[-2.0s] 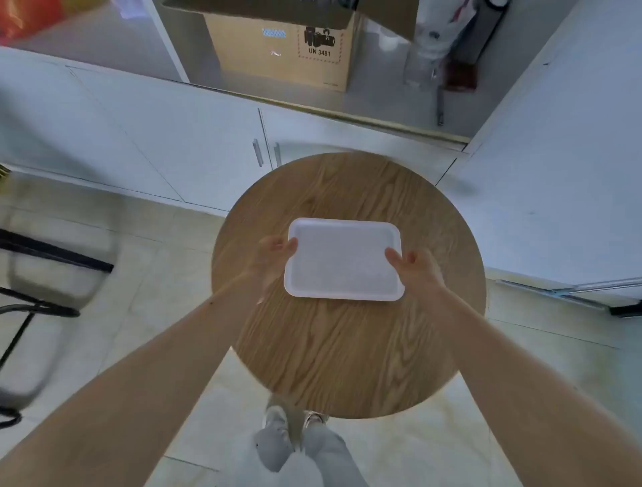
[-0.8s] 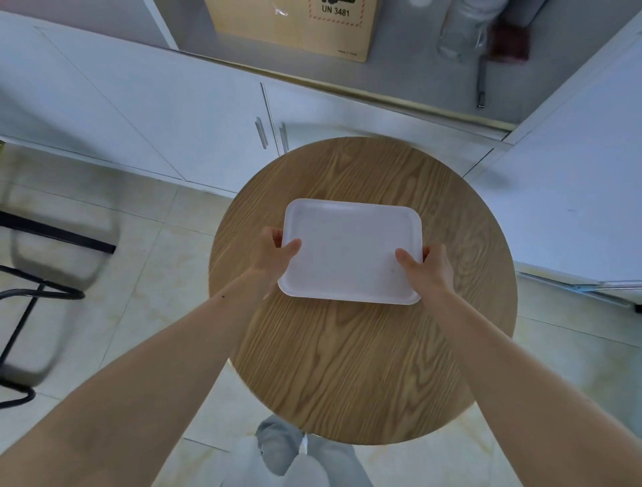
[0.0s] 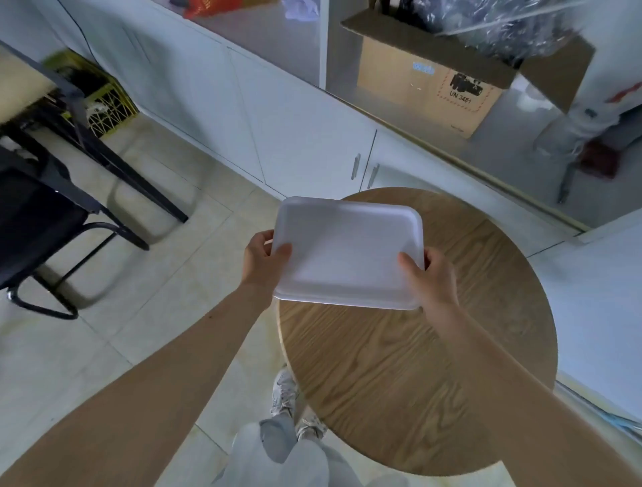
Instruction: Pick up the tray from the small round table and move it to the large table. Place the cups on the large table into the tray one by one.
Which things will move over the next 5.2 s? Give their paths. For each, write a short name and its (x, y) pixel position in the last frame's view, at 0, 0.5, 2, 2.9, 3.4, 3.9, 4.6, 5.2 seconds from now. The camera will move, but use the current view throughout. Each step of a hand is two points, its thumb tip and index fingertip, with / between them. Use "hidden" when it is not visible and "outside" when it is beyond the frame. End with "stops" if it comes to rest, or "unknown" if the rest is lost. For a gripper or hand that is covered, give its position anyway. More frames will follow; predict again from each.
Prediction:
white rectangular tray: (348, 253) (249, 256) outside outside outside outside outside outside
left hand: (287, 247)/(279, 234) (179, 270)/(184, 259) outside outside outside outside outside outside
right hand: (402, 254)/(409, 260) (302, 246)/(314, 259) outside/(14, 190) outside outside outside outside outside

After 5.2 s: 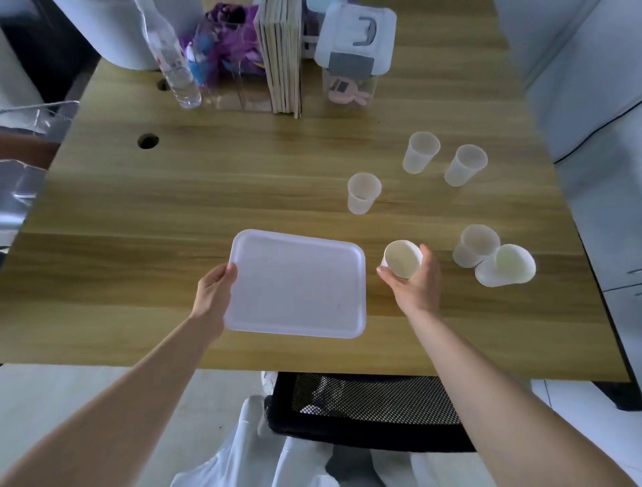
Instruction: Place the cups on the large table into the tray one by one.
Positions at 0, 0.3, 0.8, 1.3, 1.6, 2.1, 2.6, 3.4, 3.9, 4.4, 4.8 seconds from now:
white rectangular tray: (297, 284) (303, 275) (320, 267) (324, 261) (323, 257) (312, 247) (316, 242) (325, 242) (329, 229) (334, 195) (337, 191)
white paper cup: (400, 260) (393, 241) (317, 222) (302, 216) (303, 216) (290, 208) (294, 202) (299, 196) (300, 184) (303, 157) (306, 156)
translucent plastic cup: (363, 193) (363, 193) (363, 193) (363, 193) (363, 193) (363, 193) (365, 180) (340, 202) (343, 194) (344, 164) (345, 161)
left hand: (237, 264)/(243, 274) (247, 250)/(252, 260) (268, 236)/(272, 252) (272, 230)/(277, 258) (271, 228)/(282, 247) (260, 221)/(272, 232) (264, 214)/(273, 231) (269, 208)/(278, 234) (274, 197)/(283, 217) (283, 172)/(295, 185) (286, 169)/(298, 182)
right hand: (378, 267)/(419, 247) (370, 244)/(412, 224) (291, 231)/(329, 204) (273, 225)/(317, 198) (286, 216)/(334, 191) (342, 191)/(385, 177) (342, 183)/(378, 168) (320, 212)/(356, 182) (349, 186)/(384, 167) (398, 151)/(442, 147) (407, 147)/(434, 145)

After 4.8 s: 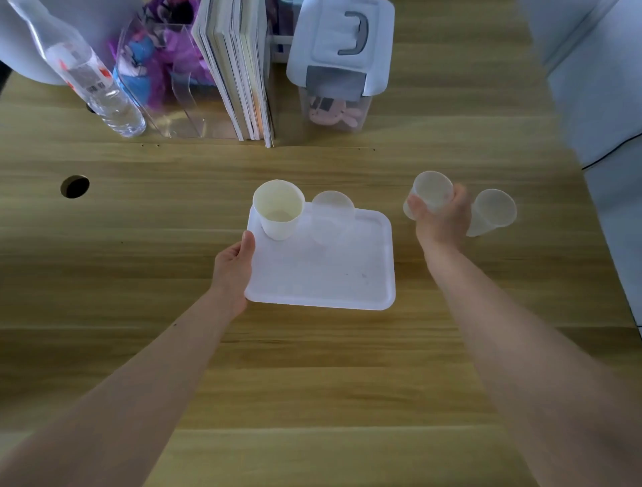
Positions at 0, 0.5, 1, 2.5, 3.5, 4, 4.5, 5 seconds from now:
white rectangular tray: (321, 256) (329, 257) (339, 262) (392, 249) (376, 331) (378, 312) (384, 292) (400, 292)
white paper cup: (279, 209) (284, 208) (294, 211) (355, 196) (341, 268) (342, 251) (347, 236) (366, 235)
translucent plastic cup: (331, 215) (338, 214) (350, 218) (411, 207) (402, 281) (400, 266) (401, 247) (421, 248)
translucent plastic cup: (428, 194) (402, 210) (400, 231) (459, 218) (456, 308) (453, 282) (448, 260) (472, 263)
translucent plastic cup: (490, 212) (490, 212) (490, 212) (518, 248) (335, 358) (332, 311) (338, 292) (353, 292)
translucent plastic cup: (505, 330) (505, 330) (505, 330) (505, 330) (505, 330) (505, 330) (503, 326) (515, 318)
left hand: (252, 231)/(270, 247) (258, 230)/(275, 247) (266, 235)/(285, 250) (321, 219)/(336, 238) (299, 292)/(317, 308) (306, 277)/(323, 290) (318, 262)/(329, 271) (334, 259)/(349, 271)
right hand: (412, 193)/(447, 188) (388, 221)/(427, 193) (388, 245)/(430, 210) (488, 250)/(548, 225) (296, 385)/(362, 317) (483, 364)/(528, 336) (475, 333)/(530, 302) (481, 325)/(543, 287)

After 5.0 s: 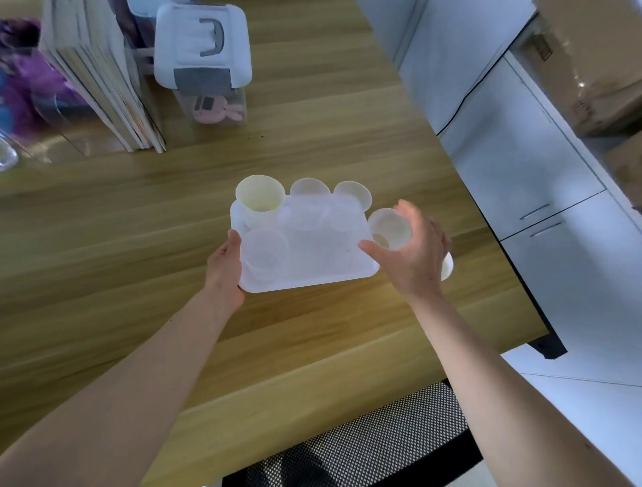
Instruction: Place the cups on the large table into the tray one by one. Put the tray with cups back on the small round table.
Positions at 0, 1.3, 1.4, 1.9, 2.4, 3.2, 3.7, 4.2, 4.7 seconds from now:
white rectangular tray: (303, 242) (327, 247) (329, 246) (329, 244) (334, 243) (344, 243) (369, 262) (408, 335) (487, 469)
white paper cup: (261, 201) (287, 203) (290, 203) (288, 200) (293, 199) (299, 194) (322, 210) (369, 265) (470, 369)
translucent plastic cup: (309, 201) (335, 207) (337, 207) (337, 204) (341, 202) (352, 200) (379, 215) (436, 287) (546, 427)
translucent plastic cup: (349, 202) (376, 213) (377, 213) (376, 209) (382, 208) (394, 205) (427, 223) (497, 311) outside
translucent plastic cup: (265, 254) (285, 255) (287, 254) (287, 252) (290, 252) (295, 251) (315, 269) (351, 325) (425, 424)
translucent plastic cup: (386, 232) (340, 255) (341, 254) (338, 250) (344, 250) (354, 250) (379, 270) (424, 346) (502, 478)
white paper cup: (445, 266) (445, 266) (445, 266) (434, 254) (399, 246) (409, 246) (442, 272) (510, 383) outside
left hand: (238, 228)/(256, 237) (263, 228)/(278, 238) (264, 226)/(280, 236) (266, 224)/(277, 234) (268, 224)/(282, 240) (273, 221)/(289, 238) (294, 236)/(314, 249) (317, 321)/(346, 307) outside/(421, 412)
right hand: (360, 242)/(396, 203) (387, 270)/(418, 230) (407, 267)/(442, 234) (417, 259)/(449, 232) (382, 256)/(406, 220) (388, 282)/(390, 280) (406, 306)/(405, 297) (443, 386)/(447, 358) outside

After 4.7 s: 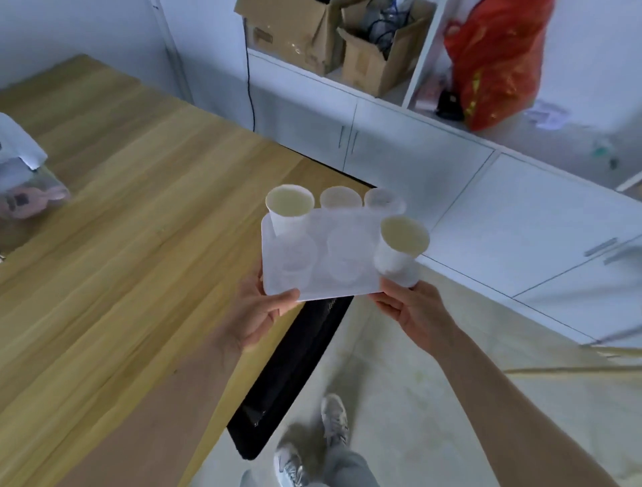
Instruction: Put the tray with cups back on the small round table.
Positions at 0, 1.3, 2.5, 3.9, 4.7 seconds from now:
white rectangular tray: (337, 253) outside outside outside outside
white paper cup: (290, 210) outside outside outside outside
translucent plastic cup: (340, 208) outside outside outside outside
translucent plastic cup: (382, 207) outside outside outside outside
translucent plastic cup: (294, 258) outside outside outside outside
translucent plastic cup: (348, 252) outside outside outside outside
white paper cup: (400, 244) outside outside outside outside
left hand: (304, 300)/(294, 259) outside outside outside outside
right hand: (380, 283)/(376, 273) outside outside outside outside

